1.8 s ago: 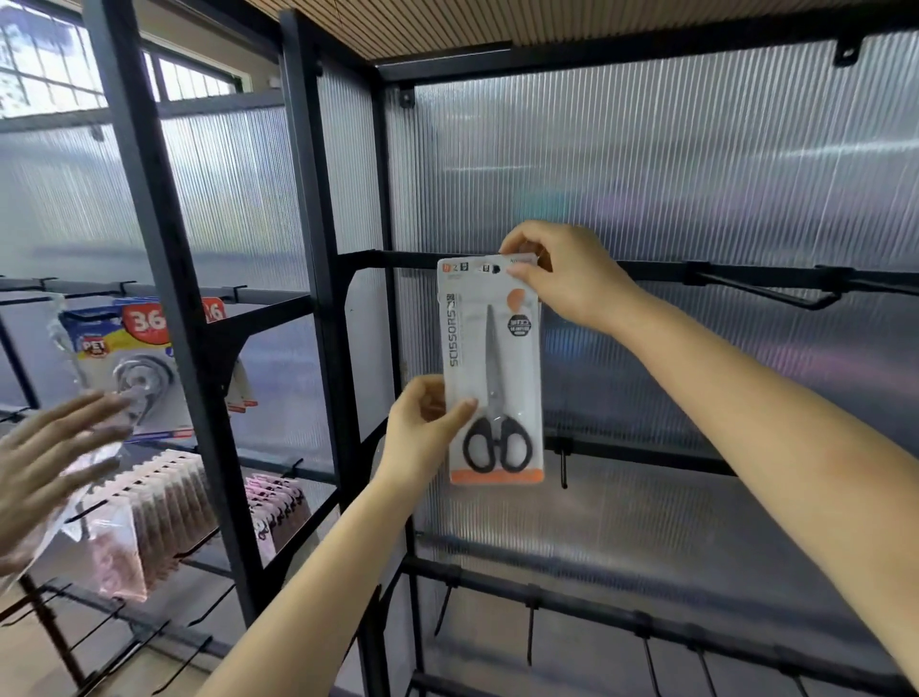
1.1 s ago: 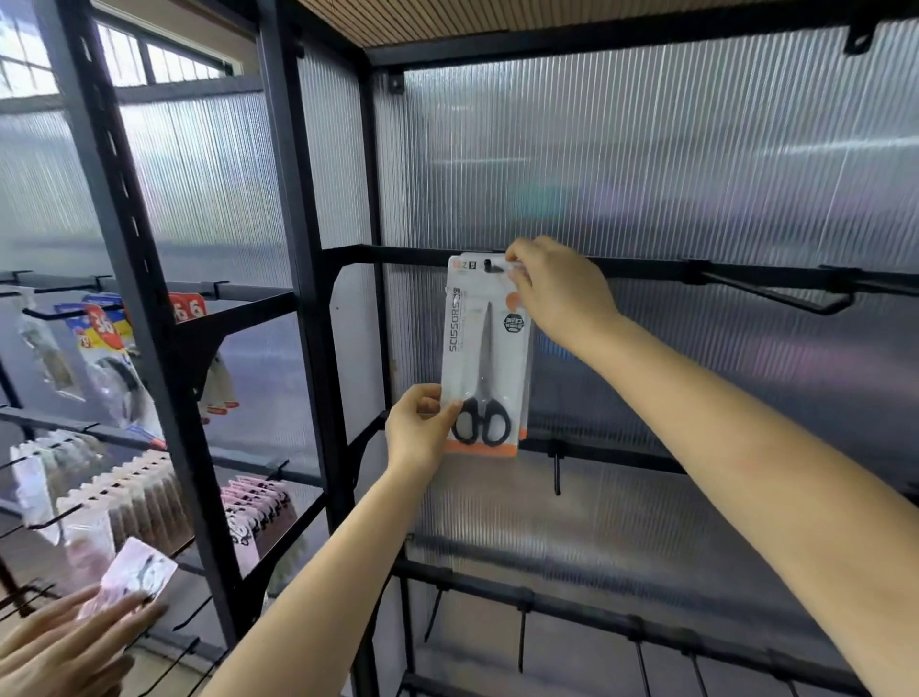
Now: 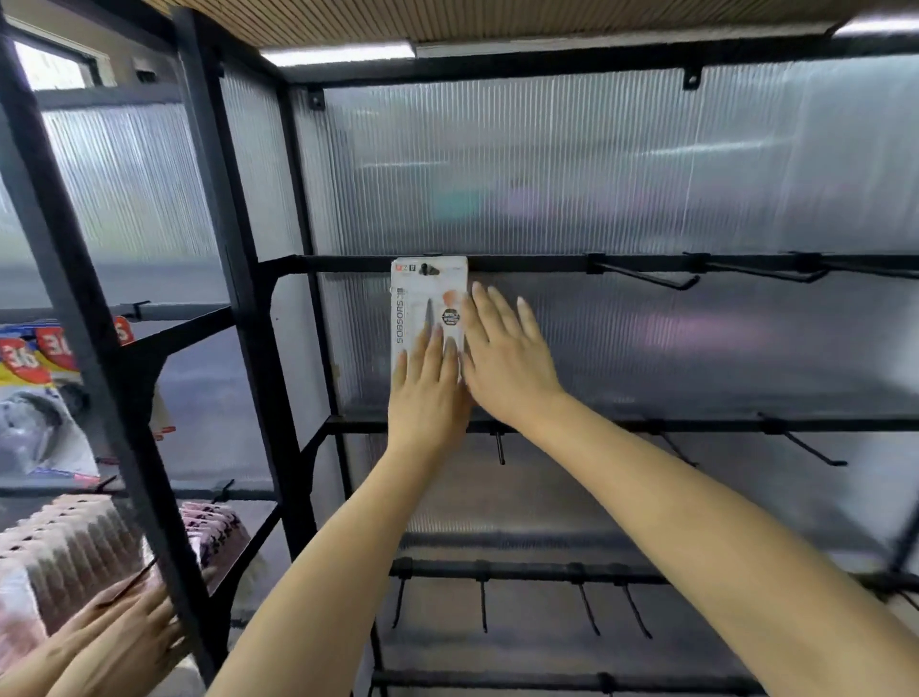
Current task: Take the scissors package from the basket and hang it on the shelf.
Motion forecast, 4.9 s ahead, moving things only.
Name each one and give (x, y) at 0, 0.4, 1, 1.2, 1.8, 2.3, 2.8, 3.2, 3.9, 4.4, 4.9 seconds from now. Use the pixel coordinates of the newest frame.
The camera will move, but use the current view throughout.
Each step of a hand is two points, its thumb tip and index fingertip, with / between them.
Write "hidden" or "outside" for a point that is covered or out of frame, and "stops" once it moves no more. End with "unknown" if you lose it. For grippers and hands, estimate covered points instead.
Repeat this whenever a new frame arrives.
left hand: (459, 387)/(442, 342) (608, 484)/(583, 425) outside outside unknown
right hand: (465, 344)/(467, 286) (658, 493)/(685, 428) outside unknown

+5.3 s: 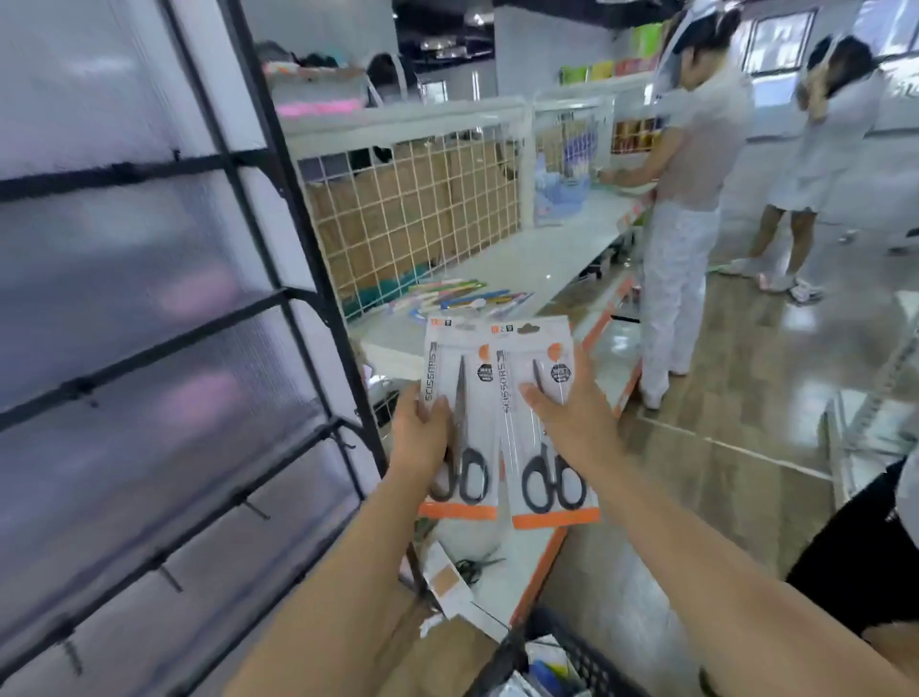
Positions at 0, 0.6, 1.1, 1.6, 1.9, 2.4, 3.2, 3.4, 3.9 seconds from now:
white and orange scissors package: (546, 421) (142, 409) outside hidden hidden outside hidden hidden hidden
white and orange scissors package: (461, 420) outside hidden hidden hidden hidden hidden hidden hidden
left hand: (441, 397)/(424, 382) outside unknown
right hand: (523, 379)/(564, 337) (58, 356)/(136, 266) unknown

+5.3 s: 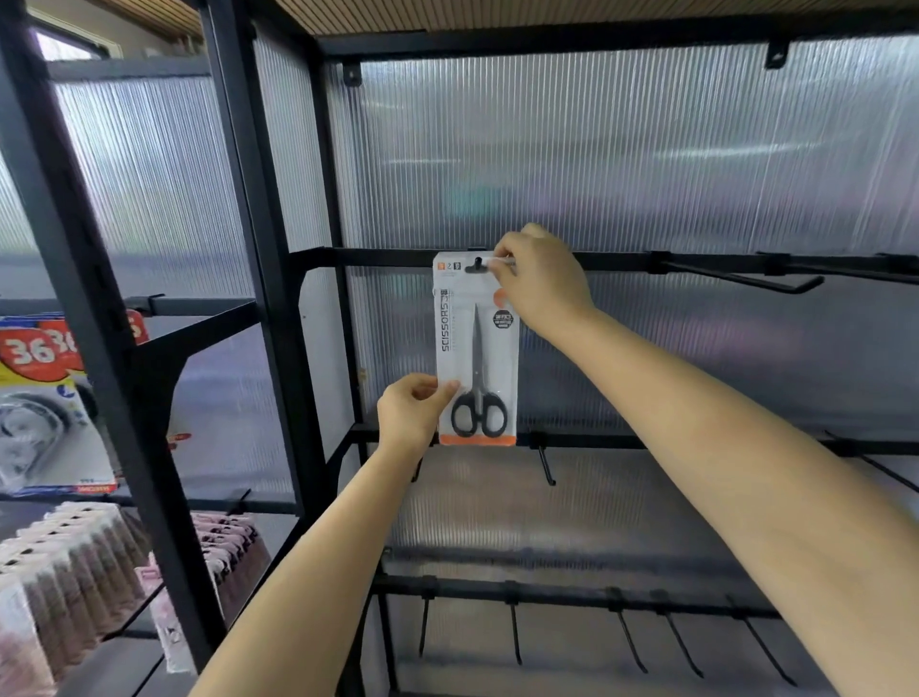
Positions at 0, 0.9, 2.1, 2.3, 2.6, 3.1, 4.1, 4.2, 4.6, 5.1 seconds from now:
white and orange scissors package: (478, 349) (454, 351) stops
left hand: (456, 378)/(445, 386) (586, 401)/(560, 355) unknown
right hand: (492, 254)/(499, 258) (639, 370)/(661, 314) unknown

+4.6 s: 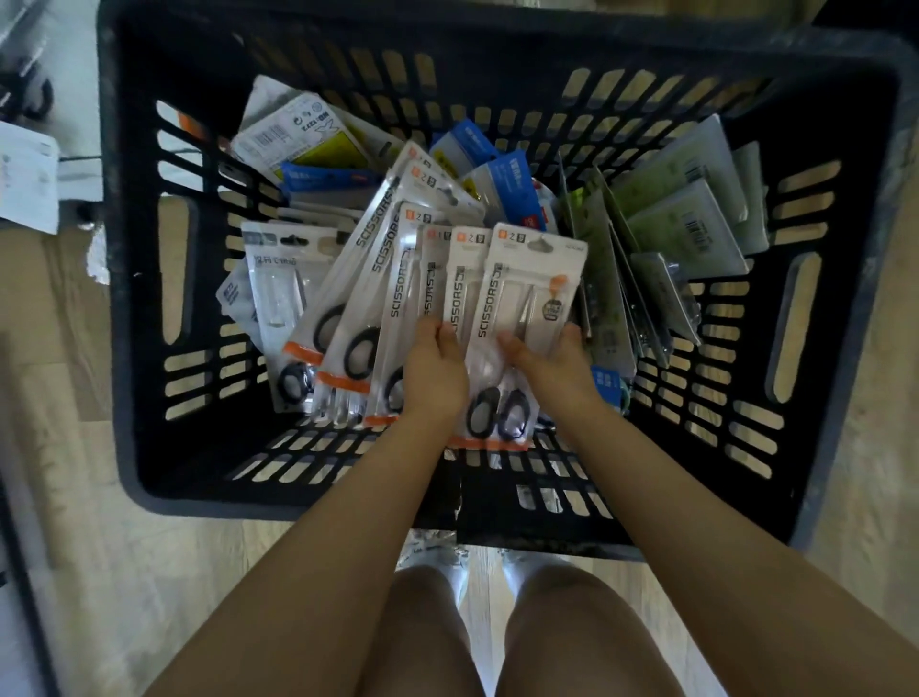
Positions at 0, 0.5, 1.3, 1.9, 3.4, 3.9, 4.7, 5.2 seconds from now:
white and orange scissors package: (520, 338) (459, 176) hidden hidden hidden hidden hidden hidden
white and orange scissors package: (461, 323) (127, 255) hidden hidden hidden hidden hidden hidden
left hand: (443, 321)/(457, 322) outside/(47, 142) unknown
right hand: (501, 336)/(530, 325) (320, 67)/(474, 59) unknown

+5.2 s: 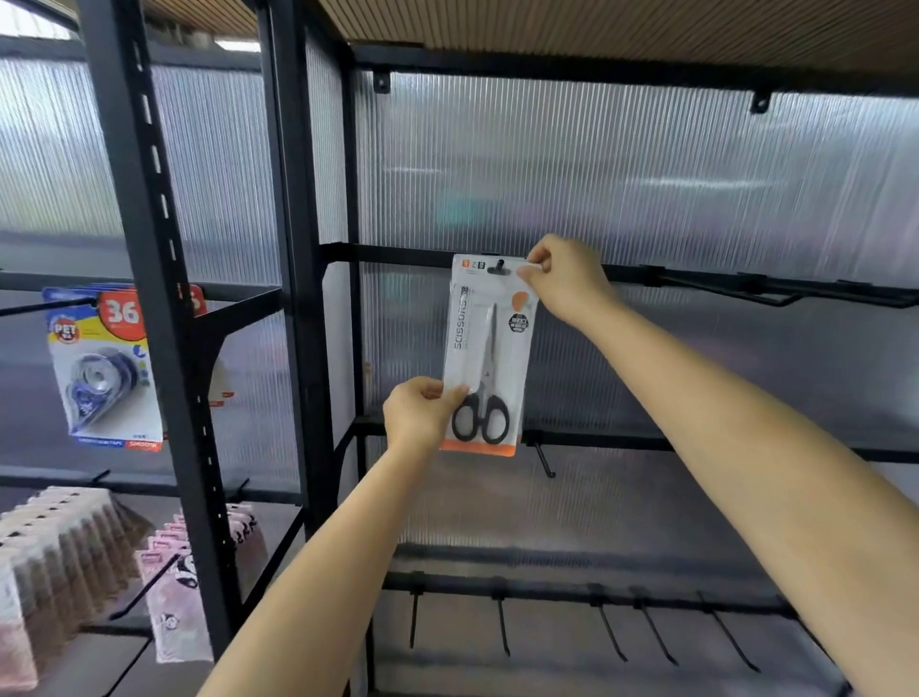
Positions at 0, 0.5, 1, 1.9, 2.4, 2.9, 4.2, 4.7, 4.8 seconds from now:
left hand: (461, 382)/(444, 387) (469, 377)/(451, 385) (525, 387)/(508, 381) outside outside outside outside outside outside
right hand: (520, 262)/(528, 263) (519, 262)/(527, 263) (563, 322)/(577, 274) outside unknown

